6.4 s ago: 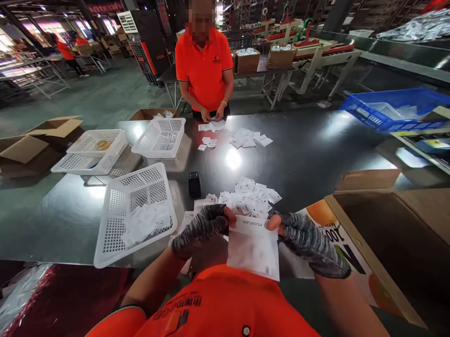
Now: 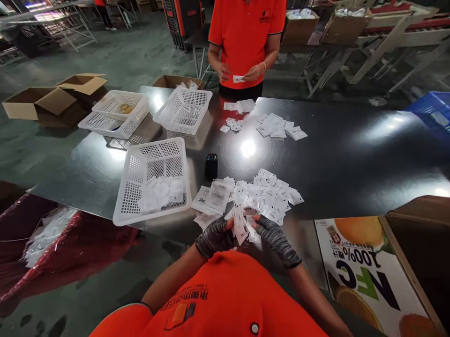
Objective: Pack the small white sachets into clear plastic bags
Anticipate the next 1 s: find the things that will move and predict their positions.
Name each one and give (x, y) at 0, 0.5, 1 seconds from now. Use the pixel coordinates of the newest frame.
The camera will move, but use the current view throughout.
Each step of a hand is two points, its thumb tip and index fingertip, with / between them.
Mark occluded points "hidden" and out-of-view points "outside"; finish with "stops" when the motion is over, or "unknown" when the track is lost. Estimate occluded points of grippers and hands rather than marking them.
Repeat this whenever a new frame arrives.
left hand: (240, 219)/(248, 226) (233, 223)/(239, 228) (233, 222)/(238, 219)
right hand: (251, 223)/(247, 220) (250, 223)/(252, 224) (266, 223)/(265, 219)

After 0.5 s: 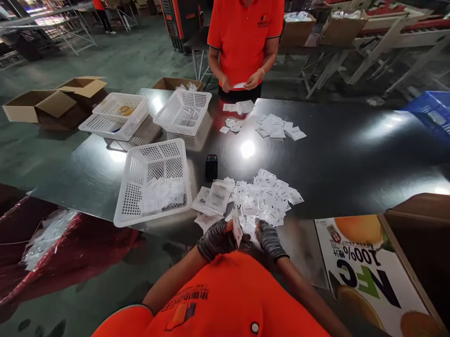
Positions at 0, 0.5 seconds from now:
bunch of small white sachets: (237, 227) (246, 226)
left hand: (235, 223)/(241, 228) (234, 222)/(239, 218)
right hand: (251, 223)/(253, 224) (267, 223)/(266, 219)

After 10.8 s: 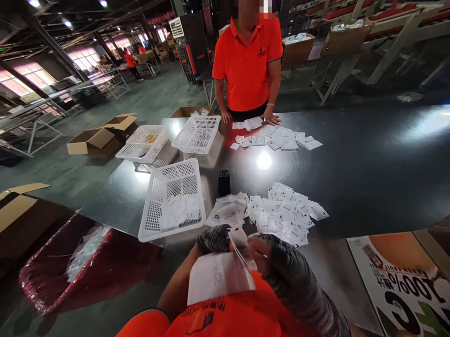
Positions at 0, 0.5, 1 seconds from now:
bunch of small white sachets: (242, 248) (250, 247) (272, 235)
empty translucent plastic bag: (218, 275) (220, 269) (229, 262)
left hand: (247, 240)/(240, 240) (249, 245)/(250, 256) (239, 233)/(235, 239)
right hand: (258, 255)/(247, 243) (258, 242)/(250, 245) (279, 233)/(263, 240)

